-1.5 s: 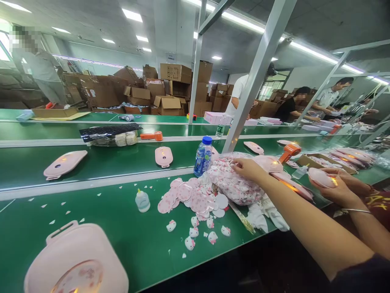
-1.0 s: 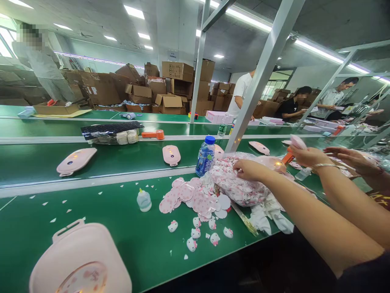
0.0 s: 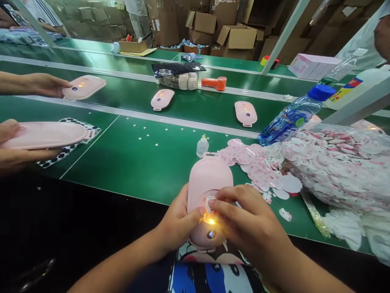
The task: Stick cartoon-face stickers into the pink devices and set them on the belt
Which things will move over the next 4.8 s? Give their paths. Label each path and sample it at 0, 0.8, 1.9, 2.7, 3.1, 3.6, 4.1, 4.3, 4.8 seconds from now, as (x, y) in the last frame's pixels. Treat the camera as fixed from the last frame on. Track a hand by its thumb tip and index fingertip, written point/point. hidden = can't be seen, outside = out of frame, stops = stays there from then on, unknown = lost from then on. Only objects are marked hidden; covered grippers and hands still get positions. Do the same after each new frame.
pink oval device with light: (209, 200) (207, 201) (208, 197) (151, 113) (180, 86) (206, 96) stops
pink oval device with light: (162, 99) (162, 99) (162, 99) (162, 99) (162, 99) (164, 141) (165, 168) (212, 197) (232, 194)
white cartoon cat-face sticker: (211, 203) (210, 207) (211, 210) (143, 116) hidden hidden hidden hidden hidden
round pink patterned sticker: hidden hidden hidden hidden hidden hidden hidden (260, 180) (262, 203)
left hand: (208, 205)/(206, 185) (201, 216)/(200, 188) (215, 225)/(201, 197) (153, 116)/(148, 113) (175, 82)/(171, 82) unknown
right hand: (218, 215)/(208, 208) (219, 213)/(224, 174) (215, 210)/(219, 175) unknown

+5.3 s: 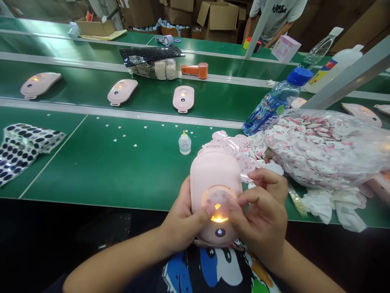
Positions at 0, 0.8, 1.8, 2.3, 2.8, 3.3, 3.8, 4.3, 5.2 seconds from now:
pink oval device with light: (216, 195) (210, 200) (150, 191) (164, 186) (163, 189) (203, 189) (190, 188) (178, 187) (177, 194)
small glue bottle with yellow nozzle: (185, 143) (185, 143) (192, 129) stops
round pink patterned sticker: (219, 203) (210, 210) (147, 194) (164, 185) (162, 187) (202, 193) (190, 190) (180, 187) (177, 194)
left hand: (214, 206)/(205, 177) (203, 210)/(199, 181) (148, 195)/(137, 185) (164, 185)/(156, 175) (159, 189)/(156, 174) (196, 197)/(193, 171) unknown
right hand: (232, 198)/(238, 208) (217, 212)/(238, 167) (193, 136)/(196, 114) (213, 157)/(203, 154) (204, 167)/(199, 152) (206, 198)/(201, 176) (305, 136)/(304, 136) (282, 158)/(282, 155) (223, 156)/(219, 146)

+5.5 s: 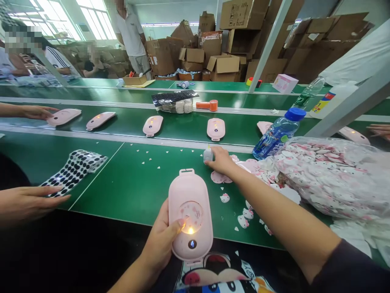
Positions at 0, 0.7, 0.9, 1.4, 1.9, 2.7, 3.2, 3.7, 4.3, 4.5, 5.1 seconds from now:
pink oval device with light: (190, 216) (187, 204) (189, 207) (189, 207) (187, 210) (181, 202) (178, 200) (191, 208) (198, 211) (199, 214) (197, 210)
small glue bottle with yellow nozzle: (208, 155) (231, 226) (227, 226) (231, 230) (231, 235) (209, 166) stops
round pink patterned sticker: (191, 216) hidden hidden hidden (195, 229) (187, 212) (184, 209) (194, 208) (202, 207) (202, 209) (200, 219)
white cartoon cat-face sticker: (225, 198) (225, 198) (225, 198) (225, 198) (225, 198) (225, 198) (227, 200) (214, 207) (201, 210) (200, 212) (199, 218)
left hand: (185, 215)/(180, 196) (185, 227)/(177, 200) (184, 232)/(176, 201) (185, 235)/(182, 209) (183, 236)/(172, 204) (180, 212)/(166, 191) (179, 208)/(169, 192) (187, 211)/(180, 195) (197, 216)/(190, 194) (197, 219)/(190, 196) (195, 224)/(185, 197)
right hand: (204, 159)/(207, 150) (241, 232)/(226, 216) (239, 233)/(224, 219) (244, 235)/(227, 220) (241, 240)/(226, 224) (207, 170)/(208, 161) (233, 203)/(228, 202) (220, 209)/(219, 211) (209, 217)/(201, 212) (209, 217)/(202, 212) (210, 225)/(212, 187)

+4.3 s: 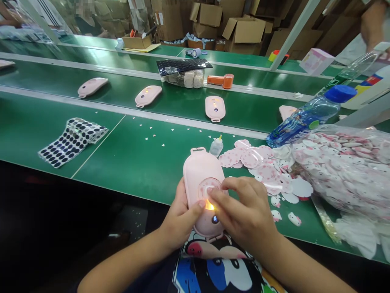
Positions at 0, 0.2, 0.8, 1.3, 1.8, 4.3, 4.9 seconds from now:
pink oval device with light: (205, 192) (205, 195) (204, 191) (204, 191) (205, 192) (167, 84) hidden
pink oval device with light: (93, 86) (93, 86) (93, 86) (93, 86) (93, 86) hidden (189, 186)
small glue bottle with yellow nozzle: (216, 146) (216, 146) (216, 146) (216, 146) (216, 146) (216, 146) (213, 154)
round pink patterned sticker: (208, 188) (208, 191) (207, 200) (206, 202) (207, 202) (165, 82) hidden
white cartoon cat-face sticker: (210, 191) (209, 194) (207, 199) (207, 200) (208, 201) hidden hidden
left hand: (204, 197)/(196, 174) (203, 200)/(196, 176) (202, 205)/(192, 177) (204, 205)/(193, 178) (206, 207)/(192, 179) (170, 76)/(172, 82) (182, 181)/(177, 170)
right hand: (217, 199)/(209, 193) (217, 199)/(210, 193) (216, 207)/(221, 169) (216, 208)/(221, 172) (218, 210)/(223, 171) (260, 201)/(252, 186) (208, 161)/(209, 152)

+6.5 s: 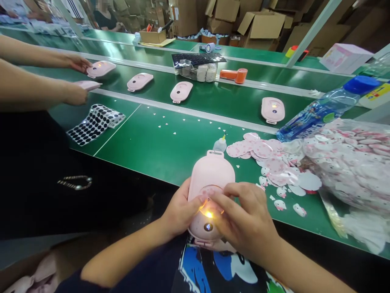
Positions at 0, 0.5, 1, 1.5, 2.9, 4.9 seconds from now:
pink oval device with light: (211, 198) (198, 192) (197, 188) (204, 182) (210, 183) hidden
small glue bottle with yellow nozzle: (220, 145) (220, 145) (222, 146) (250, 202) (260, 210) (219, 144)
round pink patterned sticker: (211, 198) (199, 190) (198, 188) (207, 198) (212, 204) hidden
left hand: (207, 194)/(207, 179) (190, 187)/(191, 174) (193, 192)/(189, 172) (200, 202)/(195, 170) (206, 203)/(205, 170) unknown
right hand: (216, 205)/(212, 199) (251, 206)/(243, 206) (217, 152)/(218, 140) (250, 206)/(241, 189) (263, 212)/(251, 198) (377, 136)/(359, 137)

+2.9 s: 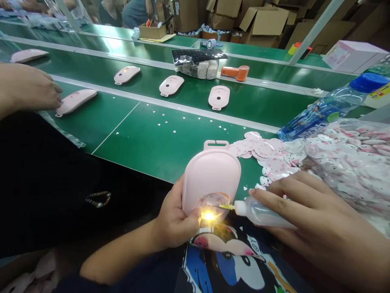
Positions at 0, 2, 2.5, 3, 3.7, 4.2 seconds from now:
pink oval device with light: (211, 184) hidden (196, 152) (197, 163) (191, 166) (193, 166)
small glue bottle with yellow nozzle: (262, 212) (220, 143) (220, 143) hidden hidden hidden
round pink patterned sticker: (213, 205) hidden (197, 153) (200, 163) (193, 169) (195, 171)
right hand: (265, 214)/(253, 199) (382, 136)/(363, 137) (220, 168)/(208, 164) (207, 172)/(200, 165) (210, 174)/(220, 132) (210, 174)/(222, 137)

